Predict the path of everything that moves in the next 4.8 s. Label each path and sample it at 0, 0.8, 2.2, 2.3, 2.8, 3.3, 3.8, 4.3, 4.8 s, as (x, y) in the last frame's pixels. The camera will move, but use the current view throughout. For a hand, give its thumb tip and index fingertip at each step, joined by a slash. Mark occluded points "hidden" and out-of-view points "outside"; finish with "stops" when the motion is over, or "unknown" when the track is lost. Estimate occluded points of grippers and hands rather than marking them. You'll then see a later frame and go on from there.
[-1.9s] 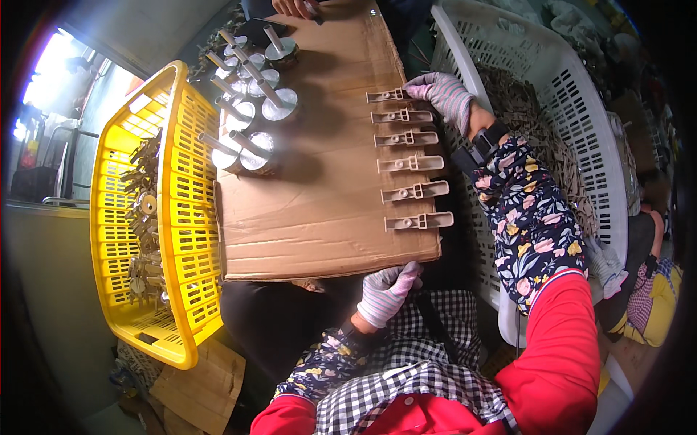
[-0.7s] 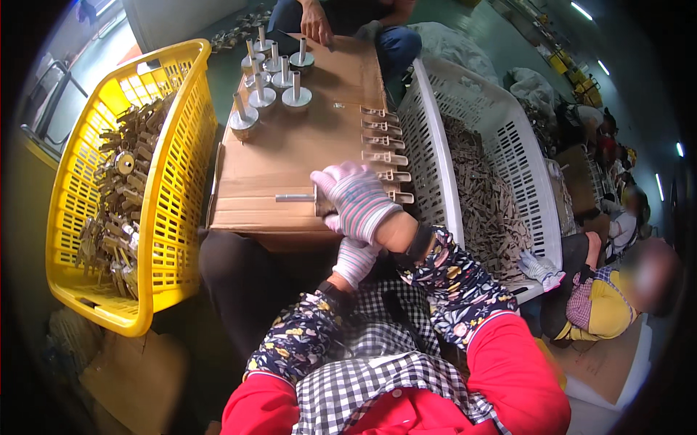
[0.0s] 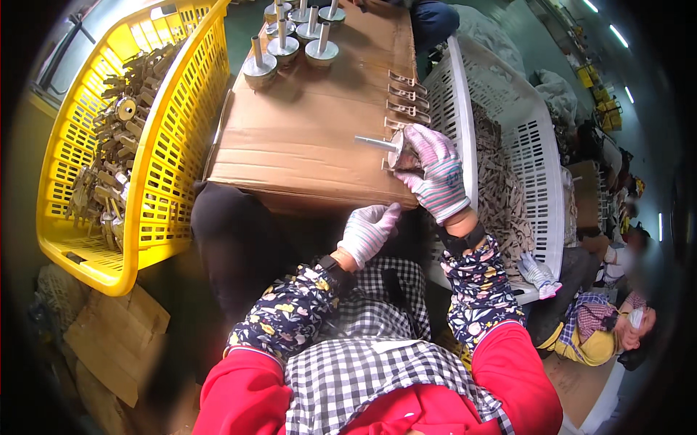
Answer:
metal disc with stem: (397, 149) (390, 154) (397, 142) (396, 144) (402, 127) (398, 120) (396, 120) (395, 110) hidden
left hand: (398, 205)/(397, 220) (416, 177)/(414, 191) (406, 146)/(386, 148) (407, 143)/(385, 147) (403, 108)/(381, 119) (405, 104)/(387, 114) (395, 97)/(388, 114) (379, 72)/(363, 96) (400, 87)/(386, 100)
right hand: (404, 174)/(410, 131) (402, 178)/(403, 135) (400, 161)/(407, 116) (399, 171)/(405, 114) (409, 144)/(411, 98) (407, 132)/(408, 108) (397, 131)/(408, 90) (400, 131)/(406, 88) (404, 113)/(404, 94)

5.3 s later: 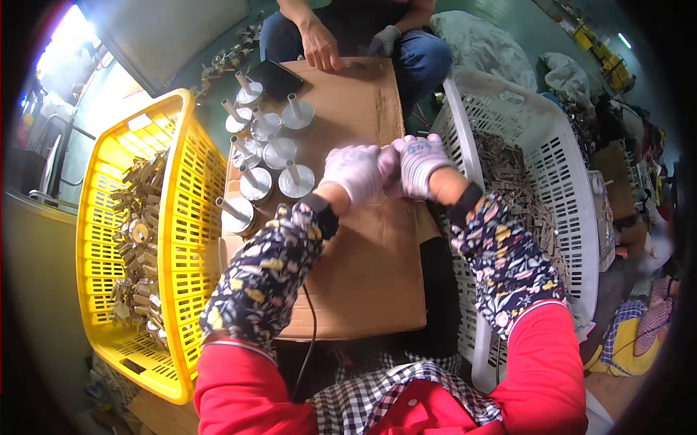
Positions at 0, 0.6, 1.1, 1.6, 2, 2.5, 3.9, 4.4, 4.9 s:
left hand: (393, 161)/(381, 161) (382, 102)/(374, 115) (371, 74)/(367, 95) (370, 160)/(361, 176) (379, 250)/(377, 254) (371, 194)/(362, 205) (380, 101)/(373, 111) (377, 84)/(369, 102) (374, 72)/(365, 91)
right hand: (398, 185)/(400, 153) (391, 136)/(395, 127) (383, 101)/(377, 73) (390, 209)/(378, 178) (390, 298)/(396, 252) (396, 253)/(395, 199) (390, 135)/(385, 107) (391, 120)/(389, 108) (387, 96)/(391, 87)

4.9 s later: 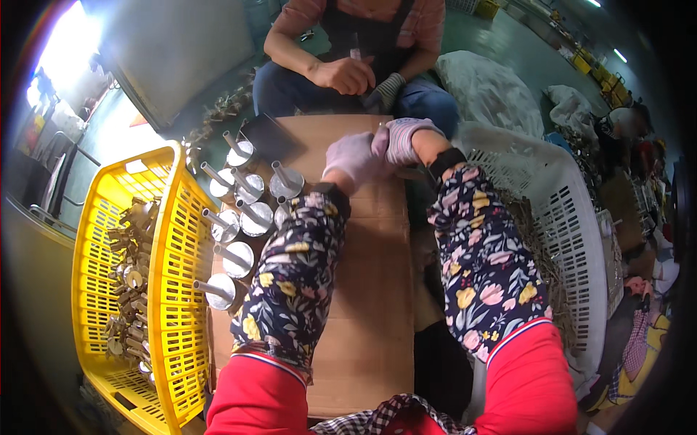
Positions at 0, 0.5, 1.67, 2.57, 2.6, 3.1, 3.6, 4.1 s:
metal disc with stem: hidden hidden hidden hidden hidden (364, 317) (358, 401) (340, 398)
left hand: (376, 132)/(367, 151) (382, 116)/(370, 137) (386, 131)/(372, 150) (383, 132)/(368, 148) (383, 132)/(369, 149) (364, 343)/(354, 320) (335, 403)/(337, 389) (329, 419)/(336, 399)
right hand: (390, 160)/(394, 148) (398, 176)/(398, 124) (395, 163)/(392, 132) (395, 170)/(391, 132) (395, 171)/(391, 133) (387, 351)/(382, 300) (367, 429)/(364, 398) (460, 378)/(380, 388)

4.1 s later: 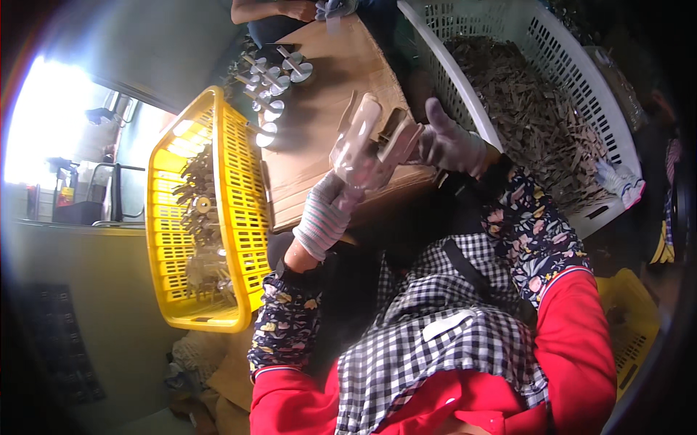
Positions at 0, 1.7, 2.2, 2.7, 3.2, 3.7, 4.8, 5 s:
metal disc with stem: (363, 163) (366, 199) (373, 218) (377, 183) (390, 177) (377, 182) (373, 176) (369, 174)
left hand: (360, 188)/(362, 170) (365, 225)/(387, 227) (386, 239)/(352, 233) (359, 178)/(395, 204) (355, 179)/(406, 190) (376, 193)/(397, 188) (347, 191)/(397, 202) (363, 187)/(398, 190)
right hand: (437, 99)/(390, 143) (380, 226)/(348, 180) (386, 271)/(364, 212) (397, 160)/(365, 177) (411, 158)/(378, 160) (387, 175)/(373, 174) (380, 170)/(360, 155) (376, 159)/(363, 154)

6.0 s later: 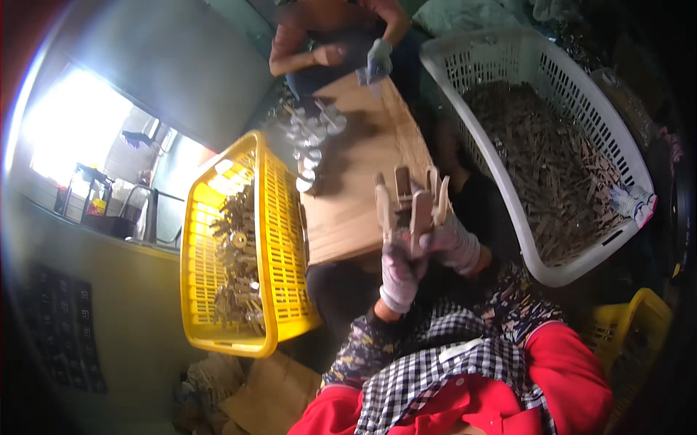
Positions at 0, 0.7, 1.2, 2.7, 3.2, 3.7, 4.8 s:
metal disc with stem: (408, 234) (182, 316) (230, 292) hidden hidden hidden hidden
left hand: (395, 242)/(420, 241) (251, 302)/(258, 294) (235, 303)/(234, 304) (378, 261)/(368, 261) (376, 152)/(386, 153) (354, 94)/(381, 103) (369, 108)/(375, 112)
right hand: (418, 241)/(398, 200) (415, 237)/(410, 218) (423, 230)/(421, 215) (506, 227)/(501, 208) (512, 274)/(525, 234) (508, 270)/(524, 242) (502, 274)/(514, 251)

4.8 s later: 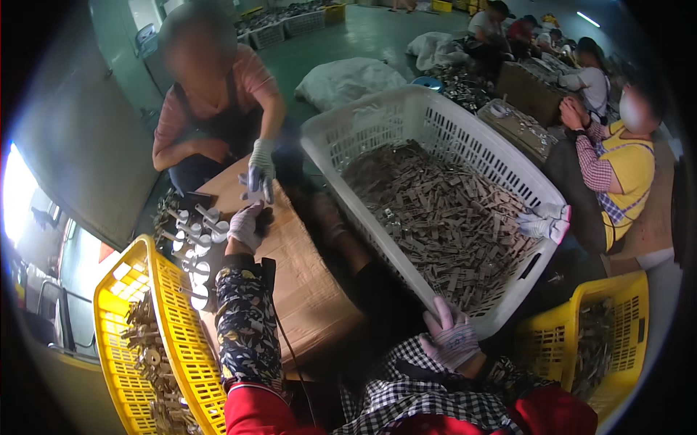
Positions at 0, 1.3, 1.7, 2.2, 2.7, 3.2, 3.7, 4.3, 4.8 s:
beige plastic clip: hidden hidden (415, 221) (349, 278) (335, 284) (334, 286) (333, 287) (342, 284) (342, 284)
clear tape strip: (265, 196) (313, 263) (314, 260) (311, 261) (314, 262) (315, 264) (314, 263) (306, 248) (313, 244)
left hand: (257, 200)/(263, 203) (339, 311)/(347, 316) (340, 309)/(350, 312) (352, 305)/(360, 309) (352, 307)/(362, 312) (354, 307)/(363, 312) (351, 308)/(362, 312) (346, 311)/(358, 324) (352, 310)/(360, 316)
right hand: (425, 338)/(431, 314) (435, 223)/(432, 219) (436, 213)/(431, 203) (376, 259)/(373, 256) (353, 267)/(351, 267) (350, 268)/(349, 268) (348, 271)/(352, 267) (444, 221)/(443, 211) (460, 249)/(459, 235)

